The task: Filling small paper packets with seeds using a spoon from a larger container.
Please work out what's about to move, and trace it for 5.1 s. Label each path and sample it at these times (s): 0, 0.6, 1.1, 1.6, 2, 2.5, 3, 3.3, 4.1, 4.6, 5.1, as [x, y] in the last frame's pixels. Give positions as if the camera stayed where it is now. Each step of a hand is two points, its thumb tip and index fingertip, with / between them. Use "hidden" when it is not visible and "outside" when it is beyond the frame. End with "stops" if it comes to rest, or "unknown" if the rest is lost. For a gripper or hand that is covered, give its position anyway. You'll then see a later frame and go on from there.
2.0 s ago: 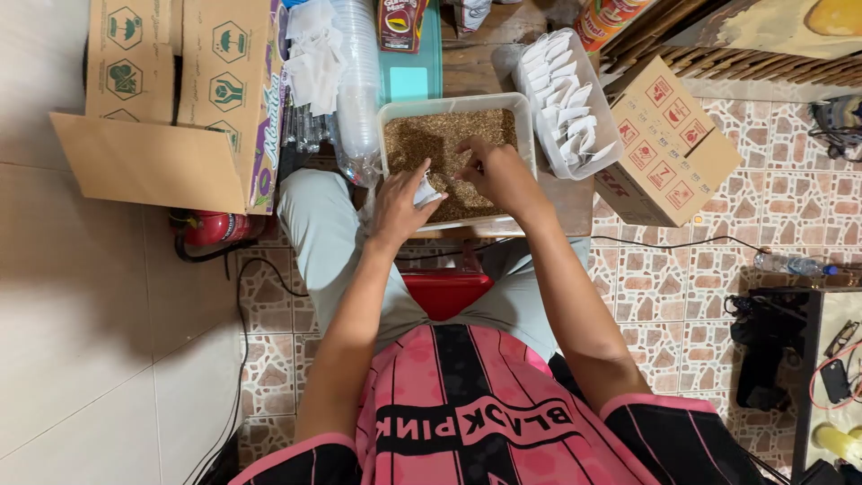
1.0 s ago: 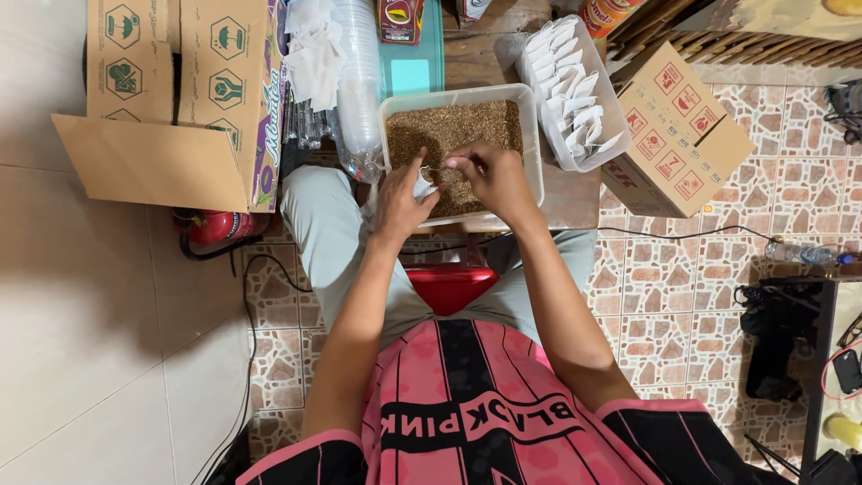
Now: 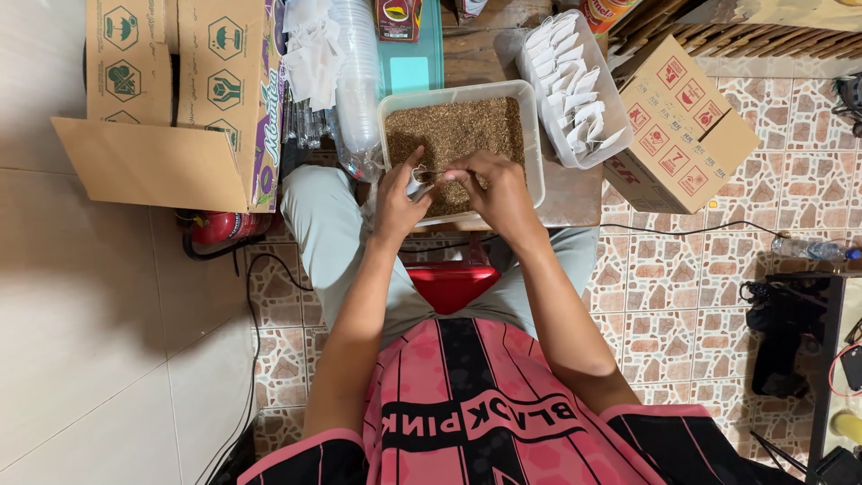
small white paper packet: [415, 186] [415, 185] [415, 185] [419, 182] [421, 181] [423, 184] [421, 184] [417, 184] [418, 184] [422, 185] [432, 182]
metal spoon: [436, 175] [440, 174] [439, 182] [470, 173] [490, 168] [465, 158] [447, 162] [435, 167] [435, 176] [504, 168] [499, 182]
left hand: [443, 190]/[421, 151] [446, 186]/[423, 144] [443, 187]/[421, 147] [444, 184]/[420, 144] [443, 182]/[421, 144] [445, 185]/[421, 143] [443, 189]/[410, 139] [450, 189]/[409, 137] [447, 189]/[407, 138] [446, 189]/[409, 141] [455, 187]/[420, 136]
right hand: [449, 169]/[444, 171] [451, 171]/[450, 172] [452, 177]/[446, 176] [467, 174]/[466, 174] [513, 151]/[507, 157] [492, 140]/[488, 145] [458, 151]/[461, 154] [441, 161]/[442, 158] [446, 176]/[448, 174] [520, 158]/[520, 160] [508, 177]/[515, 173]

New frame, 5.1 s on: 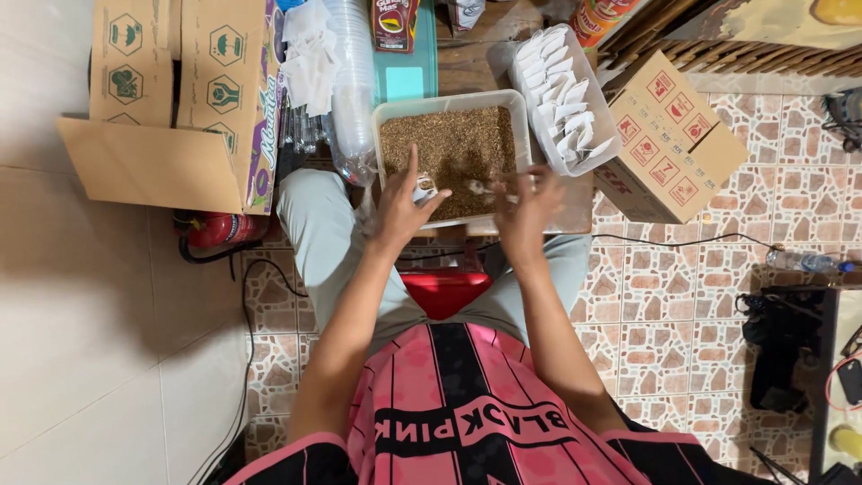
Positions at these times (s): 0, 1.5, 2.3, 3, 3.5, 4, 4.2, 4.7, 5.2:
small white paper packet: [424, 189] [446, 184] [487, 174] [461, 176] [437, 180] [416, 182] [413, 181] [412, 182] [401, 188]
metal spoon: [490, 190] hidden [482, 191] hidden hidden [476, 188] [476, 189] [466, 186] [455, 183]
left hand: [447, 195]/[413, 144] [433, 174]/[435, 176] [424, 174]/[435, 154] [447, 180]/[435, 149] [458, 200]/[444, 152] [431, 199]/[417, 175] [428, 194]/[414, 175] [426, 191]/[410, 175] [419, 183]/[403, 169]
right hand: [498, 185]/[506, 181] [466, 182]/[471, 184] [499, 188]/[501, 190] [471, 187]/[476, 188] [447, 193]/[451, 192] [491, 188]/[489, 188] [490, 188]/[488, 188] [479, 185]/[481, 180] [459, 194]/[460, 179]

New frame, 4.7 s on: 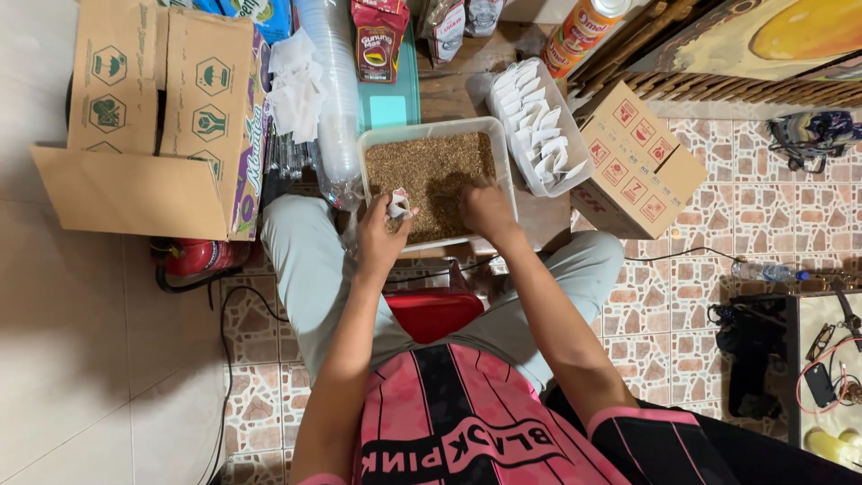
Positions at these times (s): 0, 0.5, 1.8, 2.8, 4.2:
metal spoon: [450, 207] [439, 205] [441, 176] [472, 169] [470, 162]
left hand: [413, 213]/[397, 198] [407, 206]/[391, 193] [401, 208]/[384, 194] stops
right hand: [462, 206]/[464, 201] [444, 215]/[445, 201] [443, 186]/[446, 189] [485, 180]/[483, 178] [470, 188]/[474, 169]

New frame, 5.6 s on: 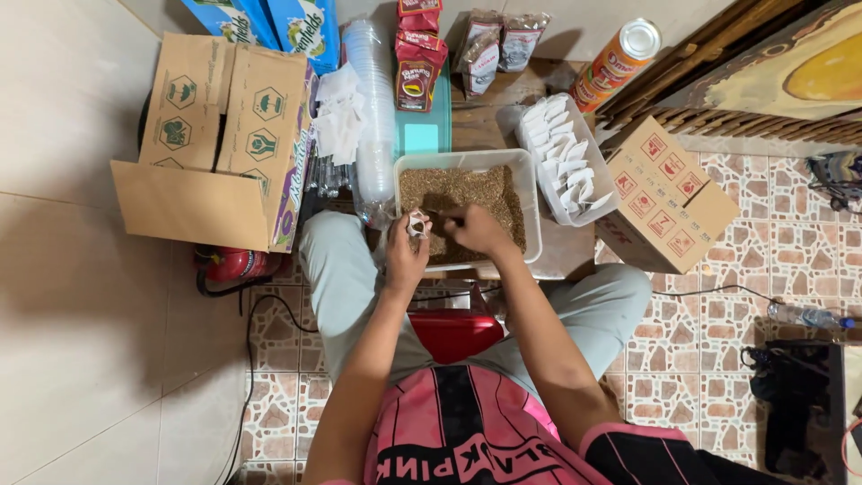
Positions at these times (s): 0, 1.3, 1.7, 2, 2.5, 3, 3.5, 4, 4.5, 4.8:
small white paper packet: [418, 225] [413, 227] [415, 224] [415, 223] [415, 224] [417, 224] [423, 225] [441, 231] stops
metal spoon: [451, 218] [486, 206] [481, 202] [465, 236] [470, 216] [505, 197] [509, 214] [495, 232] [477, 241] [476, 237]
left hand: [428, 225]/[415, 211] [428, 225]/[413, 208] [427, 224]/[411, 207] [426, 224]/[411, 207] [429, 223]/[414, 207] [430, 222]/[415, 207] [433, 227]/[420, 213] [443, 241]/[439, 222] stops
right hand: [444, 229]/[438, 224] [495, 215]/[498, 209] [480, 210]/[482, 207] [476, 244]/[477, 243] [484, 240]/[485, 230] [517, 204]/[516, 206] [524, 216]/[516, 219] [514, 235]/[507, 237] [495, 244]/[489, 243] [491, 236]/[485, 239]

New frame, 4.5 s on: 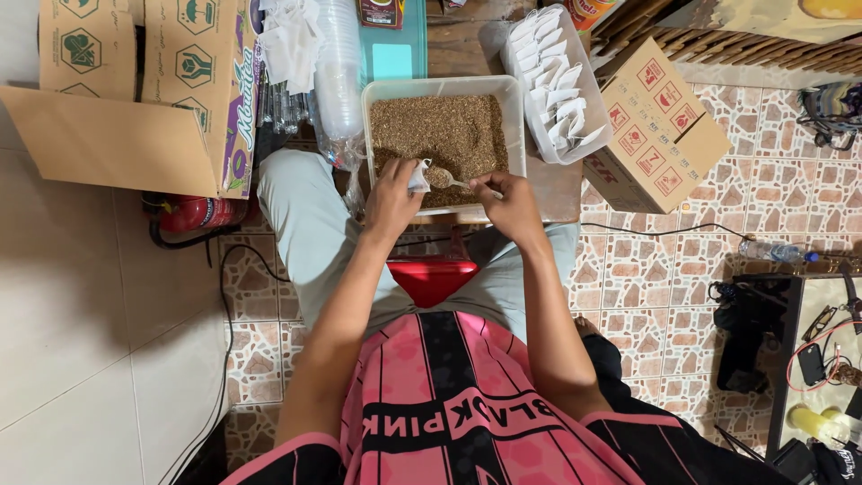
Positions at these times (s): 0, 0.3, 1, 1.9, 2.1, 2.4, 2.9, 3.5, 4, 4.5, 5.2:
metal spoon: [457, 183] [455, 179] [447, 168] [469, 174] [474, 169] [461, 175] [471, 167] stops
right hand: [476, 186]/[469, 186] [471, 178]/[465, 181] [460, 168]/[455, 147] [485, 167]/[487, 153] [499, 163]/[499, 149] [469, 168]/[474, 153] [504, 159]/[503, 144] [486, 163]/[487, 145] [492, 160]/[495, 148] [500, 157]/[501, 141] [493, 172]/[491, 152]

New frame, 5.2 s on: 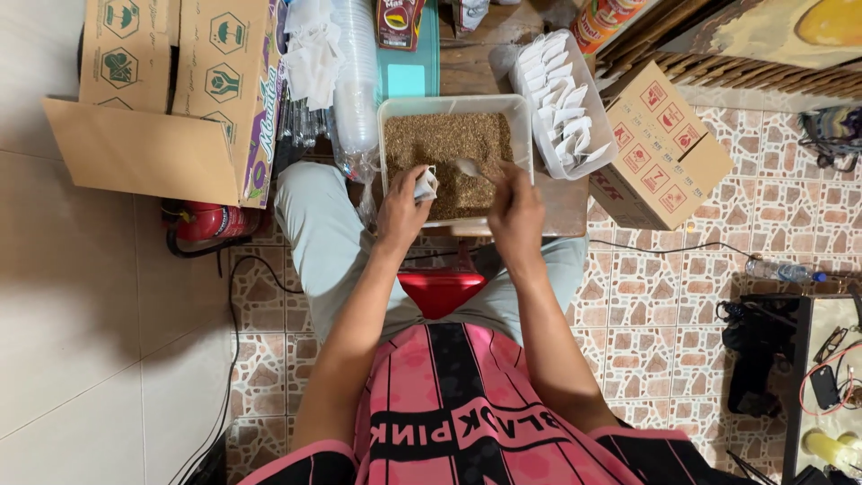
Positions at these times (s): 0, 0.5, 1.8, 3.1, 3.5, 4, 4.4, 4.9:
small white paper packet: [426, 185] [422, 184] [427, 185] [470, 180] [467, 202] [455, 194] [457, 203] [456, 206]
metal spoon: [482, 174] [487, 181] [497, 182] hidden hidden hidden [533, 210] [533, 210]
left hand: [428, 194]/[423, 166] [426, 196]/[421, 168] [430, 196]/[424, 168] [406, 182]/[414, 161] [461, 192]/[459, 183] [444, 181]/[442, 179] [451, 186]/[450, 186] [457, 190]/[445, 186]
right hand: [501, 185]/[500, 165] [488, 180]/[492, 166] [518, 186]/[518, 170] [478, 187]/[481, 187] [479, 198]/[481, 195] [475, 211]/[513, 152] [459, 202]/[460, 180] [465, 192]/[462, 191]

